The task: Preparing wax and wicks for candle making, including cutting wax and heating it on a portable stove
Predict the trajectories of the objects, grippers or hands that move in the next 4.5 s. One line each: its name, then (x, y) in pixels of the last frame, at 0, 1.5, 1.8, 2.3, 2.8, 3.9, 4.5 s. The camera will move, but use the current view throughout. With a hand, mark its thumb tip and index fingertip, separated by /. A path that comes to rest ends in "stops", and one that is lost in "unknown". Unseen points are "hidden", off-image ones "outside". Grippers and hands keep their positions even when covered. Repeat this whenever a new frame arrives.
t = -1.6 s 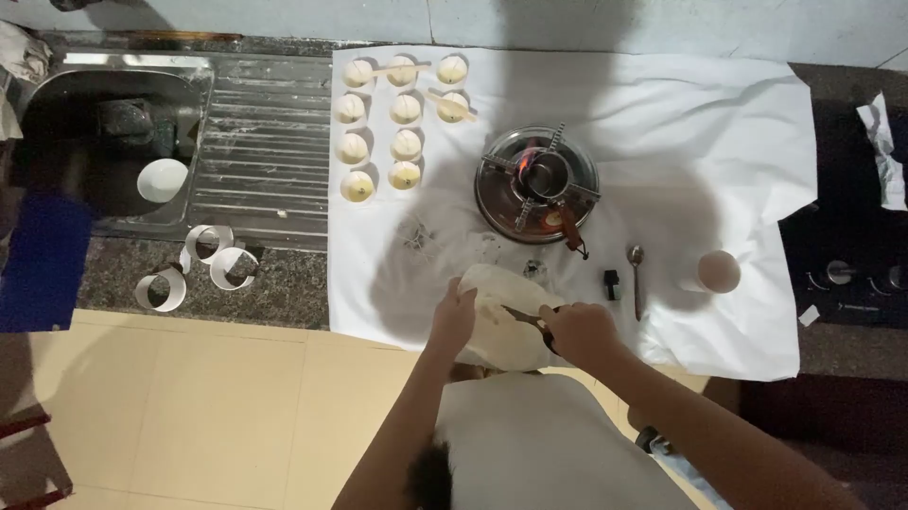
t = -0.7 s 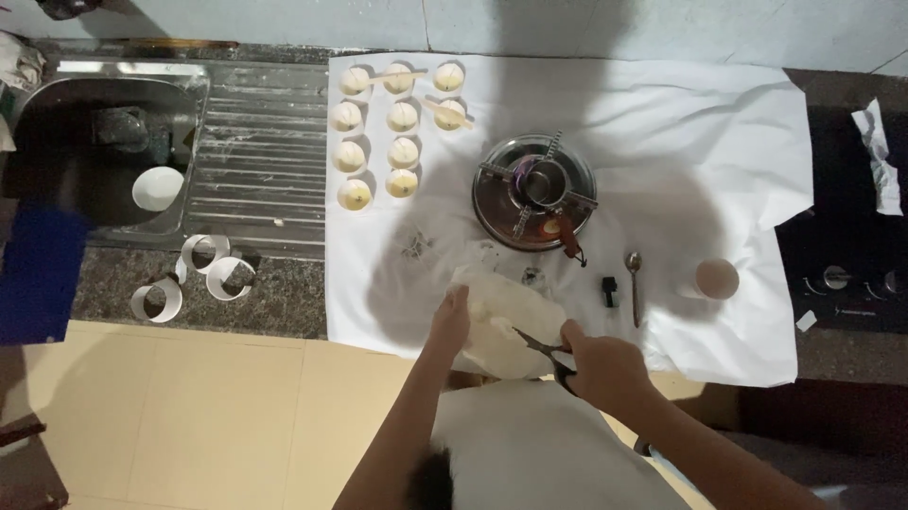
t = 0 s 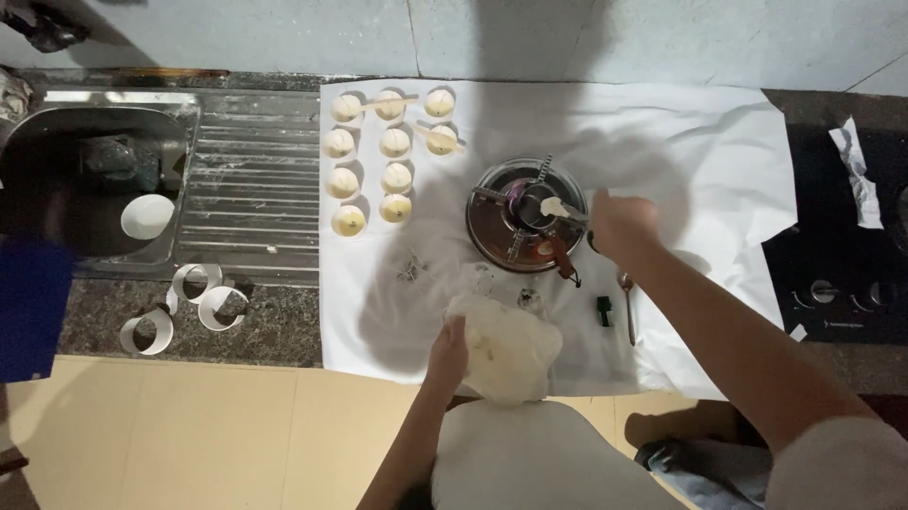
black-handled scissors: (579, 218) (522, 359) (525, 358) (533, 354) (550, 355) (592, 358) (604, 388)
left hand: (463, 307)/(463, 319) (487, 351)/(486, 336) (509, 361)/(502, 359) (498, 337)/(504, 333) (499, 333)/(502, 336) (549, 408)/(514, 323) (502, 351)/(513, 328)
right hand: (611, 229)/(607, 203) (532, 358)/(538, 344) (523, 371)/(540, 350) (521, 370)/(549, 353) (543, 375)/(566, 363) (594, 370)/(582, 378) (607, 420)/(623, 417)

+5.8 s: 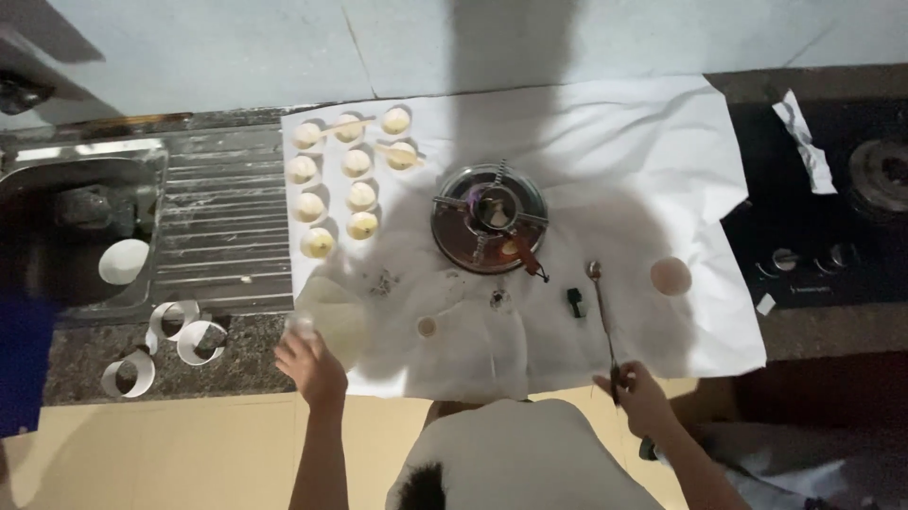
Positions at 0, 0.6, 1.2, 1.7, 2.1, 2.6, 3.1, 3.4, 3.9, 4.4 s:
clear plastic bag of wax: (329, 323) (321, 332) (320, 330) (316, 333) (312, 342) (305, 353) (315, 346) (305, 347) (301, 364) (301, 364)
black-handled scissors: (613, 363) (624, 294) (605, 277) stops
metal spoon: (599, 293) (599, 293) (599, 293) (599, 293) (592, 277) (600, 279) (563, 259) (542, 261) (543, 247) (535, 256)
left hand: (312, 357)/(310, 334) (359, 343)/(328, 328) (362, 349)/(326, 325) (366, 362)/(337, 337) (327, 366)/(303, 345) (323, 366)/(282, 350) (300, 352)/(272, 351) (321, 341)/(262, 339) (511, 282)/(512, 284) (521, 260)/(522, 270)
right hand: (600, 381)/(618, 380) (607, 307)/(633, 312) (604, 334)/(617, 326) (605, 310)/(610, 311) (606, 306)/(601, 314) (604, 301)/(604, 310) (557, 277)/(567, 289) (536, 279)/(549, 277) (528, 278)/(546, 280) (532, 292)/(544, 287)

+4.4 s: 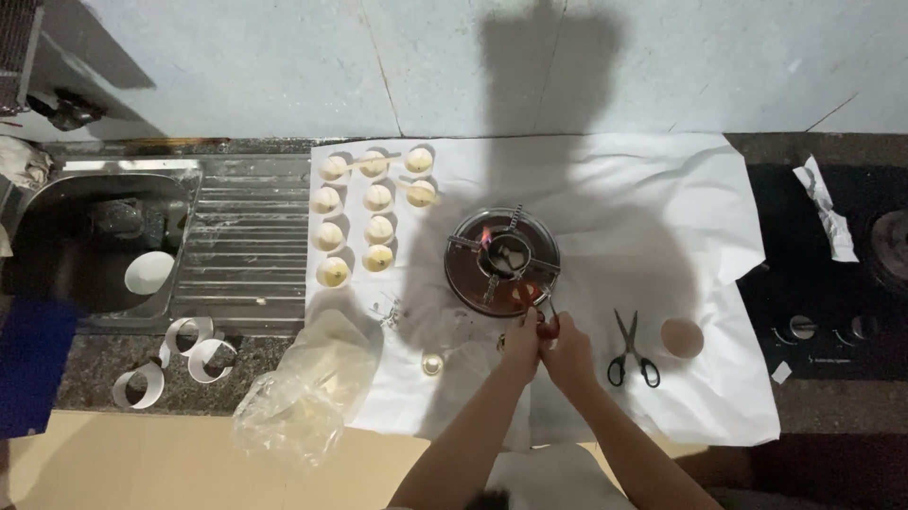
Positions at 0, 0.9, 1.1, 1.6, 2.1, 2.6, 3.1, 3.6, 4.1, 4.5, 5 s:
metal spoon: (546, 303) (524, 266) (518, 264) stops
small pale wax chunk: (514, 259) (514, 260) (513, 256) (509, 257) (509, 258) (510, 255) (498, 246) stops
left hand: (532, 304)/(532, 313) (497, 311)/(511, 322) (496, 310)/(509, 322) stops
right hand: (541, 338)/(554, 334) (535, 267)/(540, 269) (523, 268)/(528, 266) (540, 261)/(535, 250) (530, 258)/(528, 254) (530, 262)/(528, 255) (529, 259)/(527, 253) (536, 264)/(530, 254) (540, 263)/(528, 252) (534, 266)/(524, 260) (537, 271)/(525, 262)

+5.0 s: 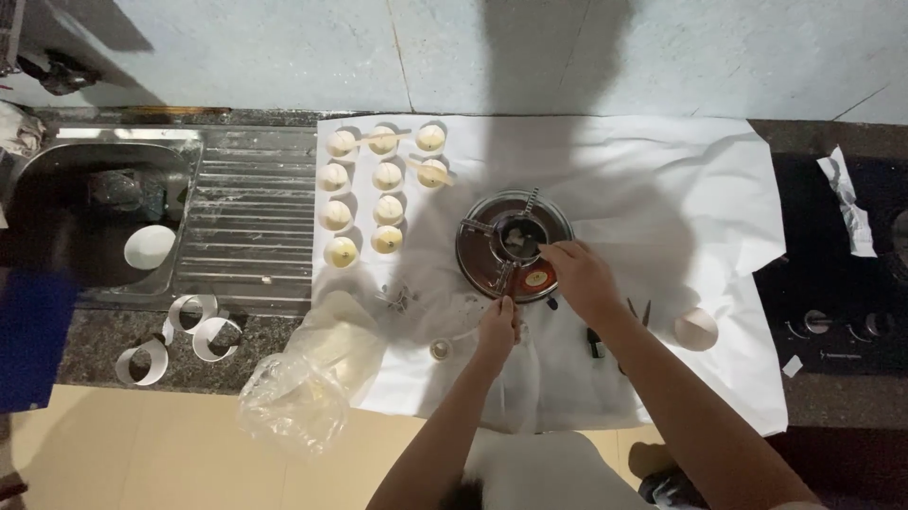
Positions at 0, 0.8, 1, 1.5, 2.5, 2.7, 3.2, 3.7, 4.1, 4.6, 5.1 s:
metal spoon: (535, 245) (538, 246) (534, 249) (549, 246) (558, 299) (565, 324) (538, 342) (555, 335) (550, 295) (543, 268) (546, 260)
small metal pot with wooden handle: (521, 238) (522, 237) (524, 238) (526, 243) (525, 270) (520, 274) (506, 286) (508, 278) (521, 248) stops
small pale wax chunk: (515, 238) (521, 236) (518, 235) (519, 238) (528, 270) (526, 275) (511, 291) (514, 284) (528, 255) (516, 254) (519, 247)
left hand: (504, 296)/(517, 312) (504, 295)/(515, 308) (506, 294)/(517, 311) (507, 304)/(518, 316) (499, 335)/(511, 350) (495, 341)/(506, 355) (482, 353)/(493, 367) (482, 340)/(494, 355) (498, 305)/(510, 322) stops
right hand: (553, 259)/(541, 250) (557, 259)/(547, 250) (552, 261)/(542, 253) (572, 266)/(563, 259) (593, 331)/(585, 320) (576, 328)/(570, 316) (540, 357)/(539, 345) (558, 343)/(560, 335) (549, 304)/(553, 298) (550, 284)/(559, 287) (550, 275)/(563, 281)

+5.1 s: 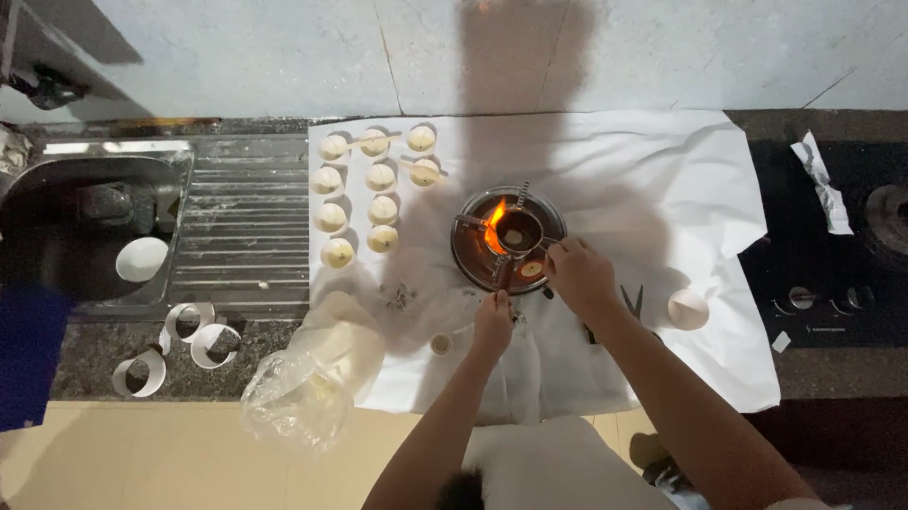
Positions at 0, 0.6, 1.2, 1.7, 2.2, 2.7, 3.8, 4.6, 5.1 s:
metal spoon: (541, 246) (542, 246) (540, 244) (568, 296) (562, 332) (564, 339) (543, 270) (539, 240) (533, 239)
small metal pot with wooden handle: (519, 232) (518, 233) (517, 234) (527, 246) (523, 275) (529, 281) (511, 239) stops
left hand: (498, 290)/(510, 308) (499, 292)/(510, 309) (500, 295)/(511, 312) (507, 315)/(517, 333) (505, 348)/(515, 366) (509, 355)/(521, 372) (490, 300)/(499, 316) stops
right hand: (545, 261)/(558, 266) (551, 262)/(559, 260) (549, 255)/(555, 256) (570, 305)/(578, 309) (570, 342)/(571, 341) (575, 350)/(578, 351) (547, 276)/(552, 273) (548, 252)/(557, 253) (544, 260)/(550, 252)

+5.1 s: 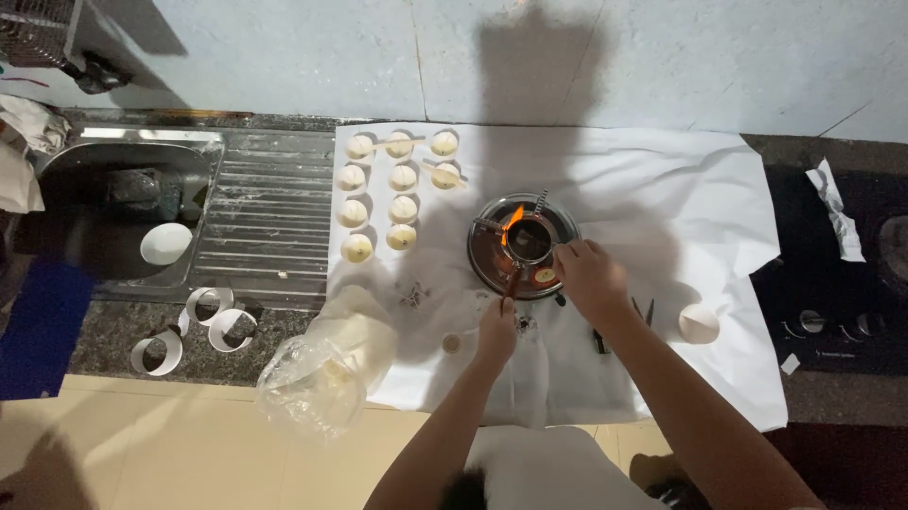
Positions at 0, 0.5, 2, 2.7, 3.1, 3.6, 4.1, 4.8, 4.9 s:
right hand: (557, 266)/(563, 258) (567, 280)/(566, 255) (576, 260)/(581, 257) (558, 263)/(567, 262) (561, 271)/(568, 269) (575, 255)/(584, 254) (574, 261)/(581, 259) (563, 255)/(569, 255) (566, 255)/(572, 255)

